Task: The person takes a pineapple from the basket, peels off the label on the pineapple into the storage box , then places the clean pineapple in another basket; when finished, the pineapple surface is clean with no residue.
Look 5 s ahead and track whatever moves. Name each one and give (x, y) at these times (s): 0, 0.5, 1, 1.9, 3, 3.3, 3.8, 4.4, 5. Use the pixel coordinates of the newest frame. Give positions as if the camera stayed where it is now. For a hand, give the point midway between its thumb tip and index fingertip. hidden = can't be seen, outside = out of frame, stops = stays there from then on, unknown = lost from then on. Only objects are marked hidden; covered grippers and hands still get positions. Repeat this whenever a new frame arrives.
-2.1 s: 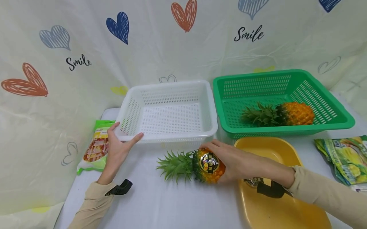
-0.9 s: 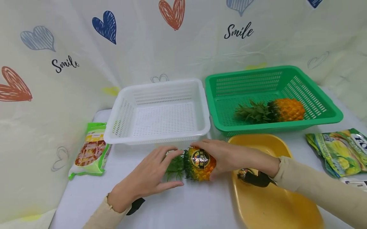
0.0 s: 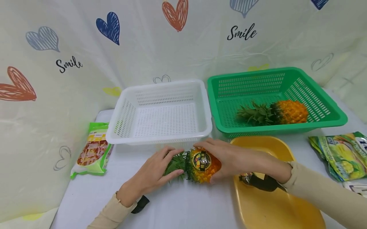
round black and gold label: (202, 161) (202, 161) (200, 161) hidden (263, 167) (267, 171) (266, 170) (265, 170) (267, 173)
right hand: (203, 163) (203, 155) (201, 165) (204, 173) (266, 164) (268, 167) (269, 163) (267, 161) (254, 165)

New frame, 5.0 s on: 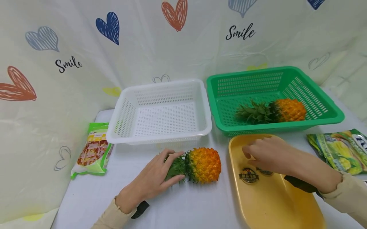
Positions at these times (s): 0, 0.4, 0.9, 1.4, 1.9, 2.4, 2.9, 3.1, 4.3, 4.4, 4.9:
pineapple with green crown: (196, 166) (196, 166) (195, 169) (195, 170) (196, 171) (221, 154) (275, 102) (280, 95) (263, 84) (262, 85) (259, 91)
left hand: (189, 165) (189, 164) (189, 168) (189, 169) (190, 169) (183, 151) (221, 145) (233, 141) (233, 117) stops
right hand: (254, 163) (217, 164) (203, 169) (203, 172) (204, 174) (236, 159) (293, 111) (298, 100) (280, 85) (278, 86) (274, 89)

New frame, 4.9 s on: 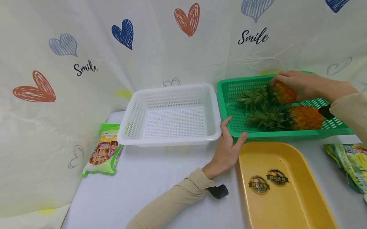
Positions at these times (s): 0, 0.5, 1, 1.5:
right hand: (287, 95) (291, 95) (291, 93) (278, 85)

